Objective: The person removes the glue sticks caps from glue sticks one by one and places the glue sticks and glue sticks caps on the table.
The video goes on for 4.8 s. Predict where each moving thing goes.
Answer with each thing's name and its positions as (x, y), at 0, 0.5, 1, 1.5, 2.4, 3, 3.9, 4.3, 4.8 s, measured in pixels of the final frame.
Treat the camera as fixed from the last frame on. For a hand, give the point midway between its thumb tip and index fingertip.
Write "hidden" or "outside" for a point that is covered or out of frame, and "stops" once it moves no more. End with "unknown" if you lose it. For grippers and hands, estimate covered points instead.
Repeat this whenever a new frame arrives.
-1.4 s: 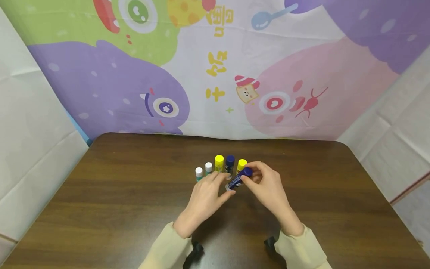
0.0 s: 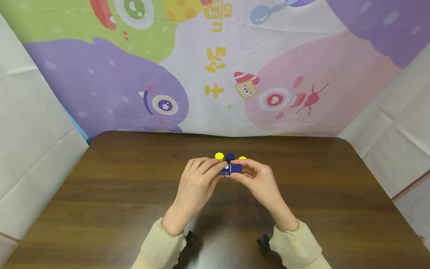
dark blue glue stick: (224, 170) (223, 171) (223, 171) (222, 171) (207, 162) (196, 155) (187, 159) (186, 161) (186, 164)
dark blue cap: (236, 169) (236, 170) (237, 170) (238, 170) (244, 163) (251, 158) (257, 156) (258, 160) (257, 164)
left hand: (222, 168) (221, 168) (221, 168) (220, 168) (208, 159) (196, 152) (187, 157) (185, 159) (186, 162)
right hand: (228, 167) (228, 168) (229, 169) (230, 168) (236, 162) (244, 154) (250, 152) (255, 154) (251, 162)

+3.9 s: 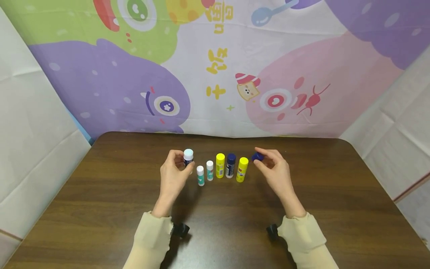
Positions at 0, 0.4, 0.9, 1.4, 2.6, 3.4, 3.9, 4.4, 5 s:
dark blue cap: (258, 157) (260, 161) (258, 165) (258, 173) (258, 175) (258, 172) (258, 172) hidden hidden
left hand: (188, 158) (187, 160) (187, 162) (186, 164) (186, 164) (186, 158) (194, 157) (209, 164) (216, 169)
right hand: (251, 153) (256, 155) (252, 163) (252, 169) (252, 171) (247, 164) (241, 160) (238, 160) (237, 163)

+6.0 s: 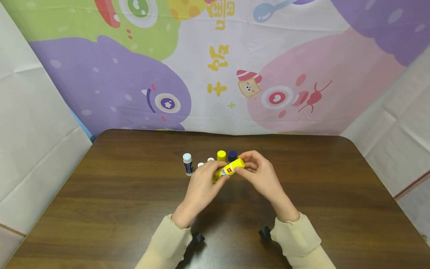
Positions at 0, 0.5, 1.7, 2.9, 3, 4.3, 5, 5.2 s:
yellow glue stick: (226, 171) (224, 170) (223, 169) (221, 165) (219, 163) (189, 152) (180, 153) (179, 155)
yellow cap: (239, 164) (236, 167) (236, 166) (242, 162) (243, 162) (255, 157) (261, 158) (264, 159)
left hand: (225, 169) (222, 167) (221, 167) (217, 163) (216, 162) (188, 148) (180, 151) (180, 153)
right hand: (234, 162) (230, 164) (230, 166) (235, 163) (236, 162) (248, 154) (256, 154) (258, 156)

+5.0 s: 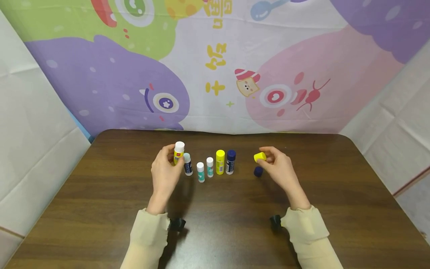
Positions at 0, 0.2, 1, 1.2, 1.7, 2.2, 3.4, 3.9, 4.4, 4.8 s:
yellow glue stick: (179, 153) (178, 155) (178, 163) (178, 166) (177, 169) stops
yellow cap: (260, 157) (263, 158) (267, 168) (268, 173) stops
left hand: (179, 150) (178, 152) (177, 161) (177, 163) (175, 165) (176, 166) (179, 160) (192, 154) (210, 156) (218, 161)
right hand: (255, 153) (257, 155) (261, 165) (262, 170) (261, 173) (261, 175) (257, 170) (241, 157) (229, 153) (228, 154)

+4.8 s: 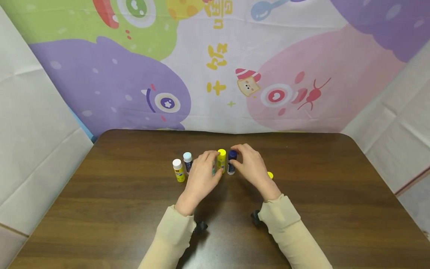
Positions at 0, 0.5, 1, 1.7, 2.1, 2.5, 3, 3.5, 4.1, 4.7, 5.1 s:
dark blue glue stick: (231, 166) (231, 168) (228, 166) (222, 165) (223, 165) (223, 165) (223, 165) (221, 164) (212, 158) (192, 157) (171, 151)
dark blue cap: (232, 154) (235, 158) (237, 158) (236, 162) (236, 162) (237, 163) (237, 163) (238, 161) (247, 160) (259, 161) (268, 160)
left hand: (219, 160) (220, 161) (225, 162) (223, 163) (221, 162) (221, 163) (221, 163) (220, 162) (210, 158) (193, 156) (173, 151)
right hand: (229, 154) (231, 157) (232, 157) (234, 159) (232, 159) (231, 162) (232, 162) (233, 160) (241, 158) (253, 157) (261, 158)

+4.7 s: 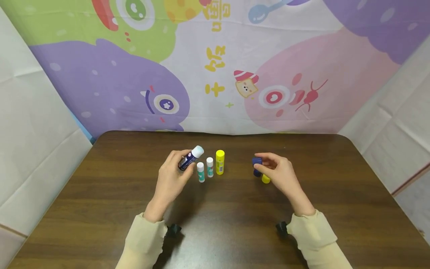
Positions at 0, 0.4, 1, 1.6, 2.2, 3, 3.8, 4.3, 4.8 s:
dark blue glue stick: (191, 158) (170, 152) (160, 160) (163, 168) stops
dark blue cap: (257, 161) (266, 161) (273, 165) (276, 173) (280, 178) stops
left hand: (191, 157) (171, 151) (160, 159) (163, 166) (164, 168) (165, 163) (178, 151) (198, 153) (210, 157)
right hand: (251, 158) (259, 158) (267, 161) (270, 169) (272, 175) (273, 167) (246, 155) (231, 153) (219, 153)

